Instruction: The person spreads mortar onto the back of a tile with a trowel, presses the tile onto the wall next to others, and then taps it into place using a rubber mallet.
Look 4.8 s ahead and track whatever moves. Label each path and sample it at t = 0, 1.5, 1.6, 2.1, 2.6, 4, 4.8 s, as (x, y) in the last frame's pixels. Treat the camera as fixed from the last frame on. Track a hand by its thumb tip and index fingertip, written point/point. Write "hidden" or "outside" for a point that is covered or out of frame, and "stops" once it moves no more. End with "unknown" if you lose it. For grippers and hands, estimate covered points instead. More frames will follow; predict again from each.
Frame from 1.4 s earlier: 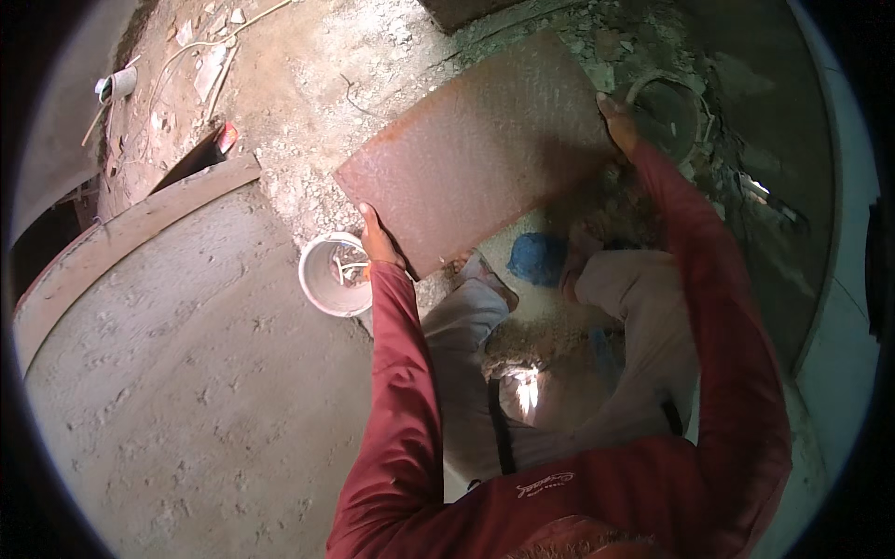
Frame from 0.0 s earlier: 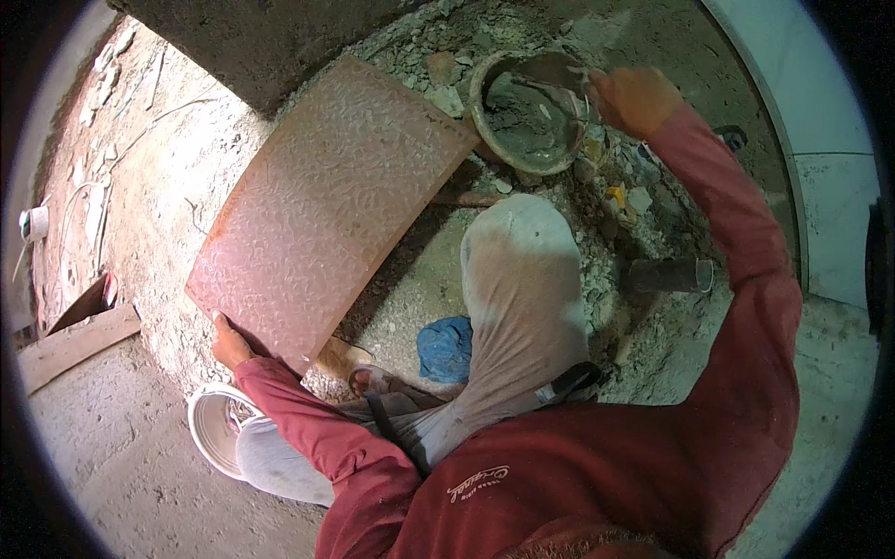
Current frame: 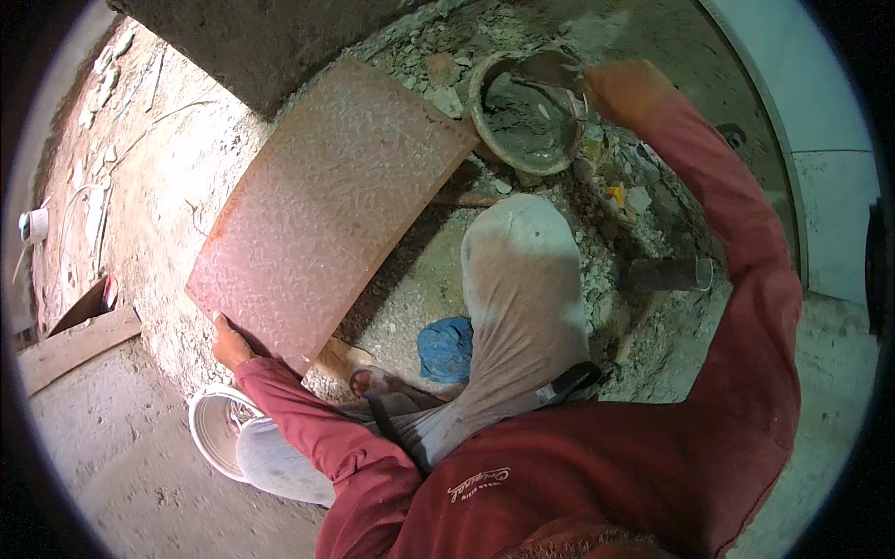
reddish-brown rectangular tile: (324, 210) (325, 208) (322, 209) (325, 210) (316, 217) (311, 233) (324, 215)
wooden-handled trowel: (565, 71) (544, 152) (543, 149) (574, 137) (407, 106) (390, 112) (538, 144)
left hand: (216, 310)/(228, 320) (228, 318)/(235, 315) (226, 319)/(232, 318) (228, 326)/(237, 322) (235, 326)/(244, 322) (246, 345)/(252, 333) (250, 341)/(260, 333)
right hand: (591, 95)/(591, 78) (542, 158)/(547, 161) (551, 148)/(548, 154) (601, 145)/(588, 150) (460, 133)/(448, 98) (429, 147)/(412, 109) (555, 158)/(559, 148)

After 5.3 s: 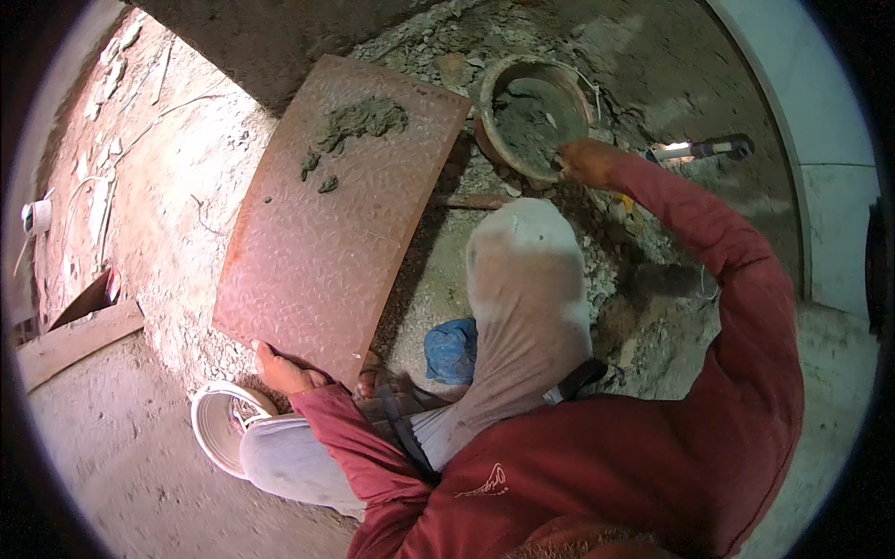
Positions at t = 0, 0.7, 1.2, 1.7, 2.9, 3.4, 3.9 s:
reddish-brown rectangular tile: (336, 214) (339, 215) (339, 219) (329, 235) (328, 243) (323, 244) (328, 238)
wooden-handled trowel: (548, 154) (538, 156) (567, 148) (422, 138) (388, 197) (392, 91) (400, 99)
left hand: (257, 342)/(264, 332) (260, 346)/(268, 336) (267, 352)/(273, 341) (268, 345)/(276, 331) (288, 344)/(289, 327) (288, 350)/(296, 334) (290, 351)/(297, 332)
right hand: (566, 173)/(569, 155) (540, 166)/(544, 148) (584, 153)/(575, 149) (481, 156)/(463, 124) (415, 211)/(398, 175) (437, 91)/(430, 78) (410, 98)/(438, 105)

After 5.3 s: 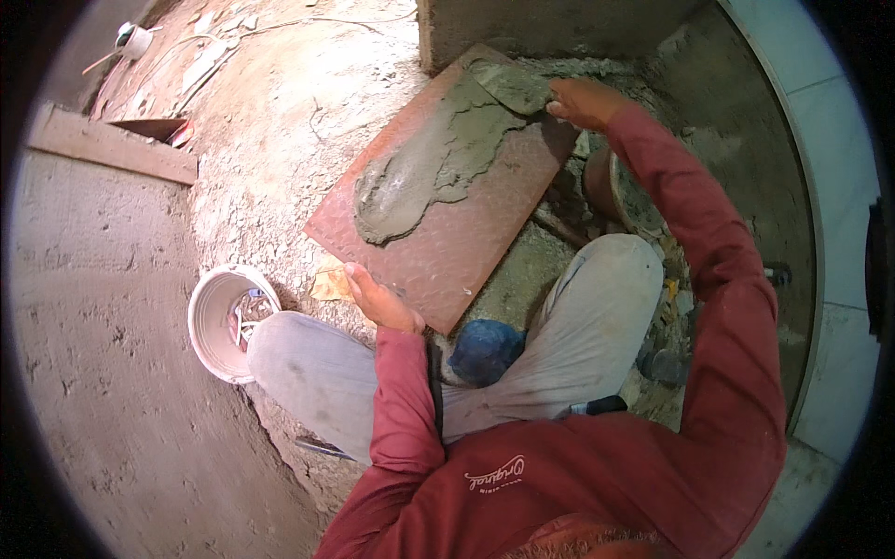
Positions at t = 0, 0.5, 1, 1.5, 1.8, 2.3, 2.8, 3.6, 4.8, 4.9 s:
reddish-brown rectangular tile: (441, 189) (455, 178) (451, 177) (453, 175) (455, 176) (451, 179) (448, 175) (452, 179) (450, 179) (445, 179)
wooden-handled trowel: (531, 95) (661, 152) (642, 171) (637, 207) (645, 214) (649, 209) (562, 137) (544, 222) (604, 194) (587, 194)
right hand: (556, 99)/(559, 84) (681, 166)/(688, 153) (665, 162)/(666, 164) (645, 222)/(648, 214) (651, 215)/(647, 222) (663, 232)/(654, 227) (548, 176)/(566, 164) (539, 230)/(543, 212) (631, 236)/(640, 221) (622, 220)/(631, 208)

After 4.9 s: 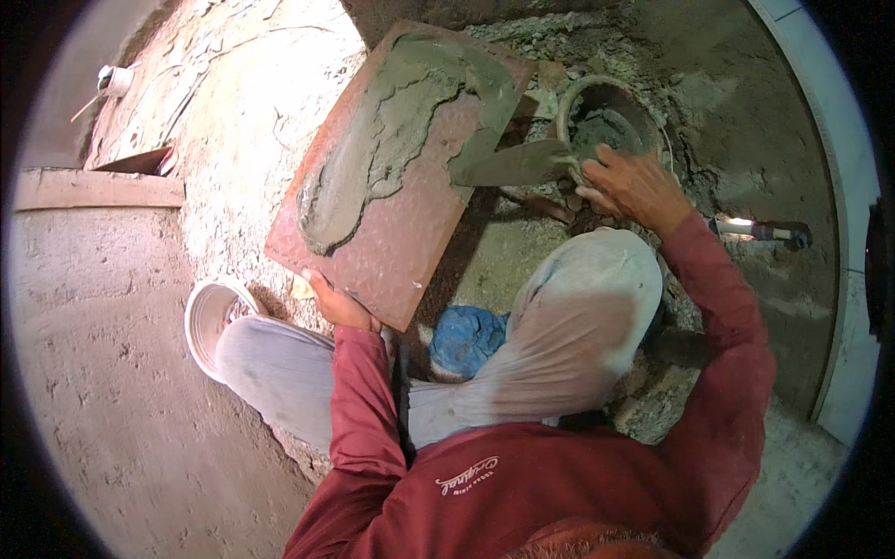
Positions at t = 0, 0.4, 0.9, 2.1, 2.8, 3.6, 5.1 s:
reddish-brown rectangular tile: (396, 168) (398, 170) (400, 172) (393, 185) (392, 186) (400, 185) (389, 188)
wooden-handled trowel: (545, 165) (548, 97) (522, 143) (505, 159) (438, 179) (410, 249) (360, 210)
right hand: (591, 191)/(601, 175) (572, 111)/(584, 97) (543, 130)/(562, 157) (534, 166)/(550, 152) (503, 163)/(499, 152) (411, 229)/(440, 254) (371, 186)/(414, 177)

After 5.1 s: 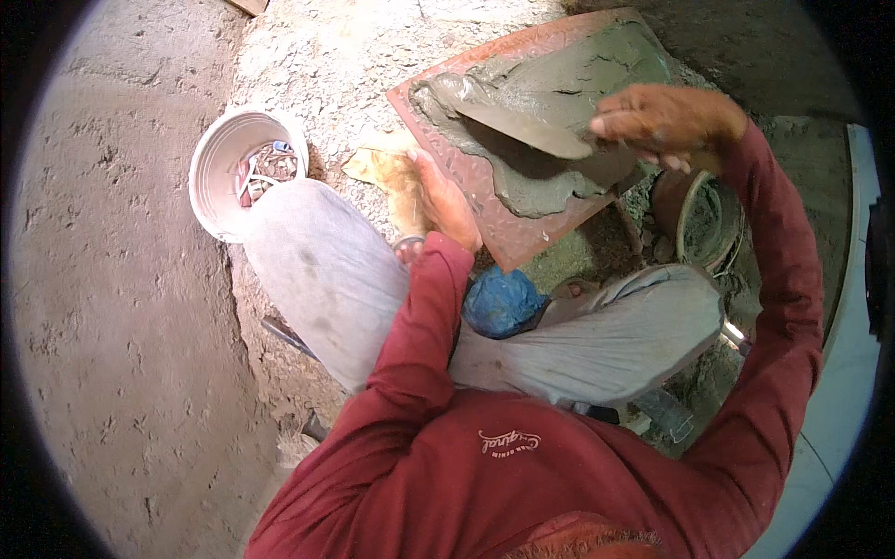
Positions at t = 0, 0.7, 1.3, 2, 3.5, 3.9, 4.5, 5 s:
wooden-handled trowel: (557, 138) (574, 177) (619, 198) (673, 172) (705, 238) (711, 247) (634, 79) (648, 104)
left hand: (410, 159)/(423, 141) (402, 154)/(427, 131) (403, 148)/(430, 124) (411, 142)/(434, 116) (393, 150)/(413, 129) (409, 149)/(434, 122) (402, 149)/(425, 128) unknown
right hand: (598, 130)/(627, 150) (619, 172)/(640, 188) (665, 233)/(677, 216) (700, 213)/(710, 202) (716, 262)/(726, 250) (721, 270)/(709, 266) (666, 114)/(675, 98) (666, 131)/(676, 123)

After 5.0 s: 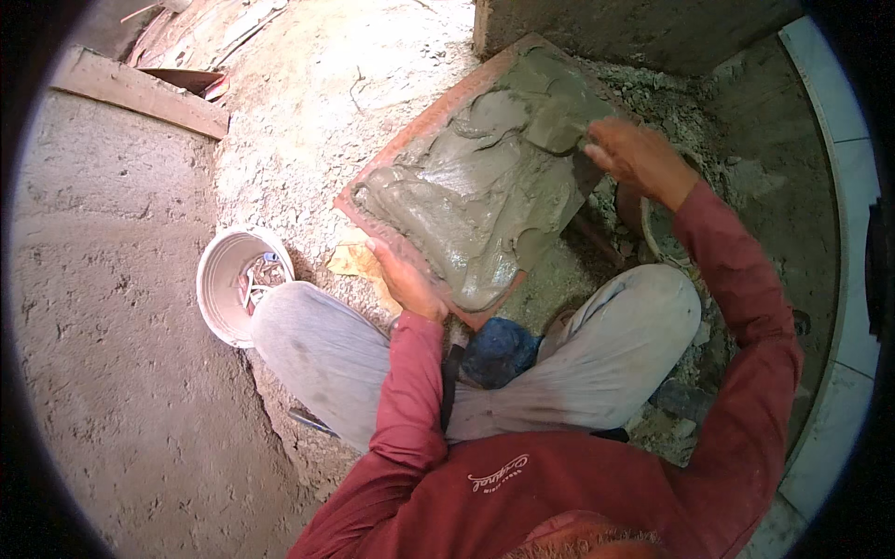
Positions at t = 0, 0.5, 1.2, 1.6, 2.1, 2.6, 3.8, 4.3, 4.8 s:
wooden-handled trowel: (566, 129) (568, 143) (499, 160) (492, 146) (583, 96) (573, 85) (640, 154) (652, 186) (581, 216)
right hand: (589, 149)/(600, 135) (586, 128)/(592, 155) (546, 170)/(564, 160) (547, 166)/(553, 153) (600, 103)/(610, 116) (598, 104)/(608, 97) (656, 171)/(659, 184) (666, 201)/(665, 206) (626, 241)/(632, 220)

